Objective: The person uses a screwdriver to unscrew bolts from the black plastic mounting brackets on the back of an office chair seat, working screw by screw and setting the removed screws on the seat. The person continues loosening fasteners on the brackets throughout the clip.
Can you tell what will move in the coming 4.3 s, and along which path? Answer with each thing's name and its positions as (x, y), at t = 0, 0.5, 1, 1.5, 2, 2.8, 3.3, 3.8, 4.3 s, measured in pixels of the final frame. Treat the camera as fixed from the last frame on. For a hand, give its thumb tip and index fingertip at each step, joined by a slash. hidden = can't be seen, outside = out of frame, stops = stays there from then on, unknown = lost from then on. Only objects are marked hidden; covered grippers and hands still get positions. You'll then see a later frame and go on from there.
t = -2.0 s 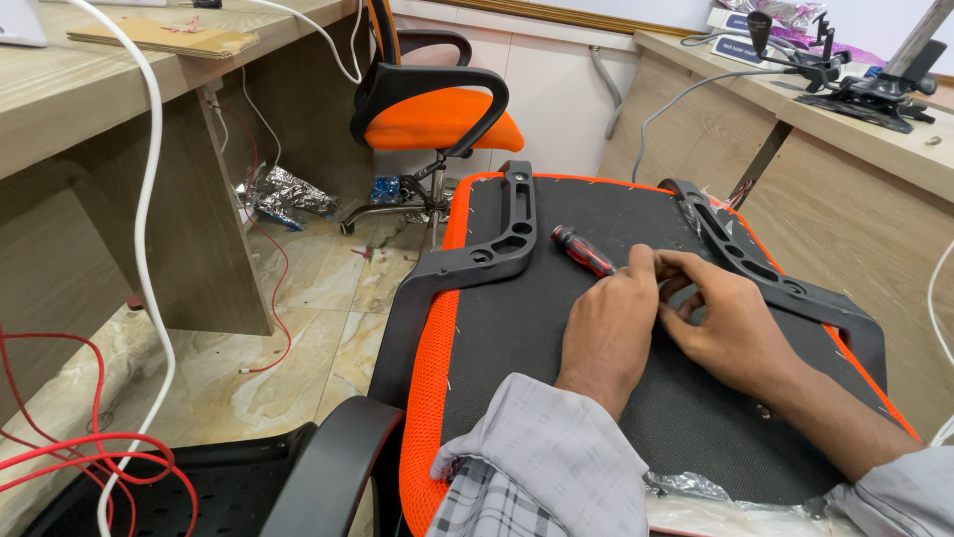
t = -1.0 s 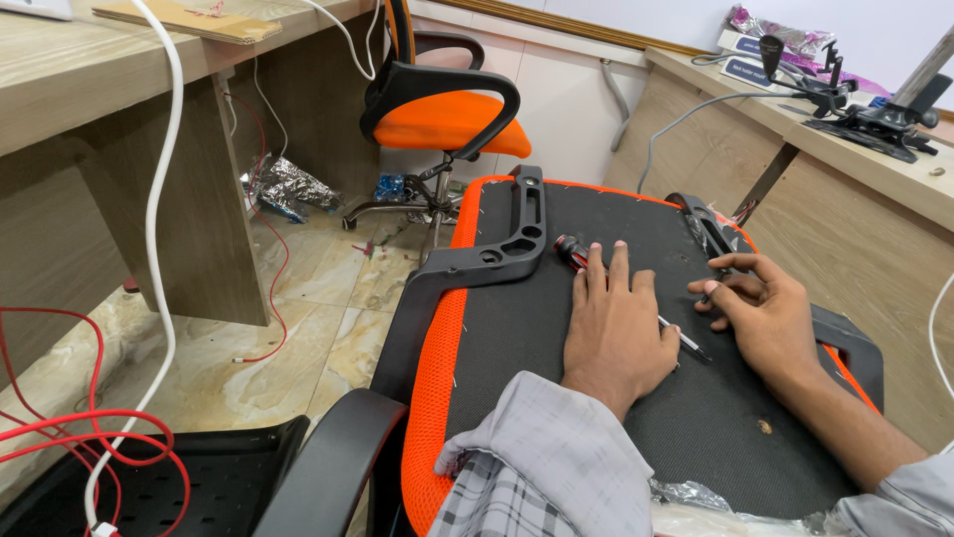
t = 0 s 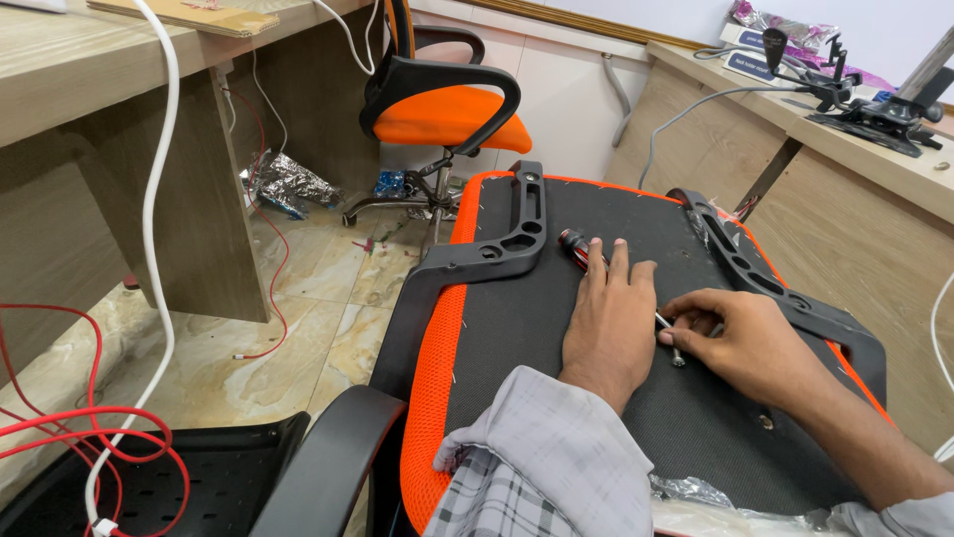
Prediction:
red and black screwdriver: (584, 257) (681, 228) (901, 245) (896, 260) (882, 253) (853, 237) (886, 272) (881, 269) (857, 233)
left hand: (649, 326)/(642, 263) (720, 338)/(679, 233) (692, 356)/(684, 316) (690, 353)/(685, 316) (690, 354)/(685, 316) (687, 352)/(682, 311) stops
right hand: (661, 337)/(668, 318) (720, 296)/(706, 289) (848, 277)/(863, 267) (837, 279)/(850, 271) (839, 280)/(852, 268) (814, 285)/(829, 278) (837, 287)/(850, 275) (839, 292)/(852, 284) (823, 274)/(824, 261)

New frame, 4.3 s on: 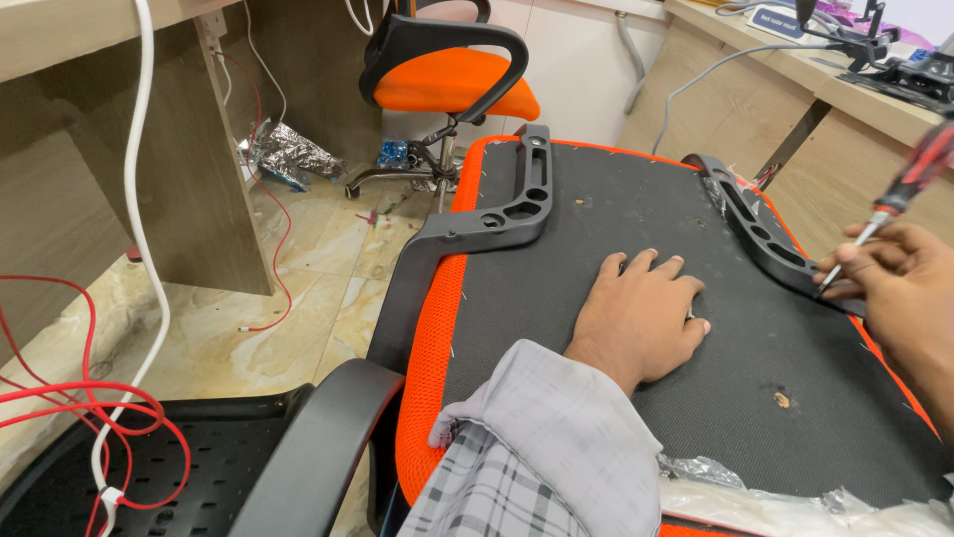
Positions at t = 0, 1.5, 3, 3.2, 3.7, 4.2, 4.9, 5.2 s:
red and black screwdriver: (893, 201) (692, 255) (789, 208) (801, 218) (775, 228) (769, 231) (743, 218) (740, 209)
silver bolt: hidden hidden (688, 292) (676, 231) hidden hidden hidden hidden
black plastic armrest bracket: (787, 260) (786, 262) (856, 288) stops
left hand: (702, 328)/(695, 283) (698, 324)/(687, 285) (692, 274)/(663, 269) (668, 224)/(657, 231) (626, 278)/(638, 285) (622, 337)/(640, 318) (608, 332)/(639, 312) (606, 319)/(637, 294)
right hand: (850, 247)/(851, 234) (821, 297)/(839, 274) (774, 251)/(751, 229) (766, 261)/(752, 241) (726, 275)/(723, 255) (721, 281)/(719, 261) (709, 278)/(705, 257) (708, 271)/(703, 246)

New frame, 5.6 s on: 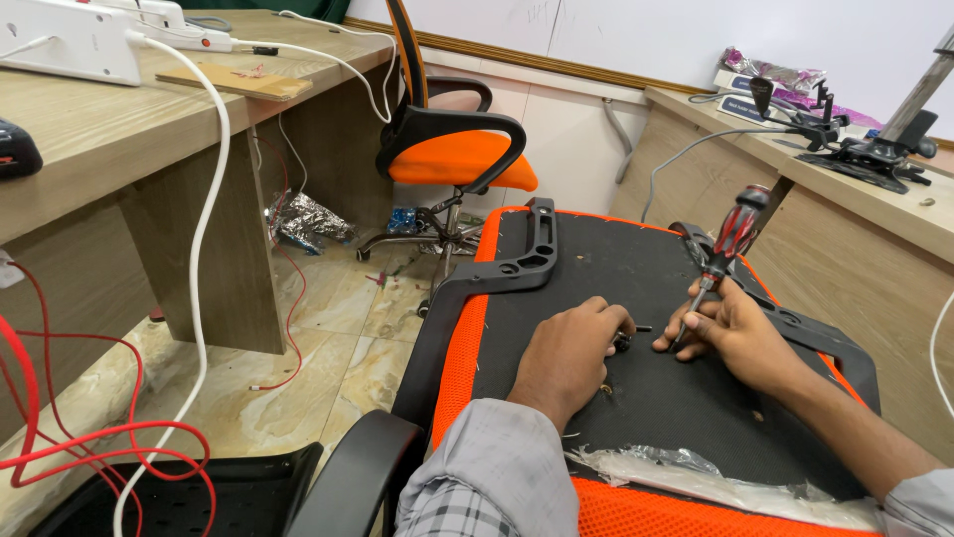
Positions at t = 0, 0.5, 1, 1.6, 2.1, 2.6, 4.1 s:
red and black screwdriver: (717, 265) (712, 269) (683, 237) (711, 260) (709, 260) (747, 259) (719, 255)
silver bolt: hidden (606, 349) (614, 360) (608, 348) (613, 364) (623, 353) (643, 369)
left hand: (605, 352)/(626, 332) (596, 368)/(609, 318) (600, 375)/(619, 328) (597, 365)/(587, 277) (605, 381)/(612, 308) (620, 377)/(627, 301) (629, 381)/(647, 296)
right hand: (691, 312)/(688, 293) (680, 315)/(681, 301) (652, 297)/(651, 277) (681, 290)/(674, 291) (678, 294)/(670, 293) (689, 293)/(699, 272) (678, 307)/(678, 286)

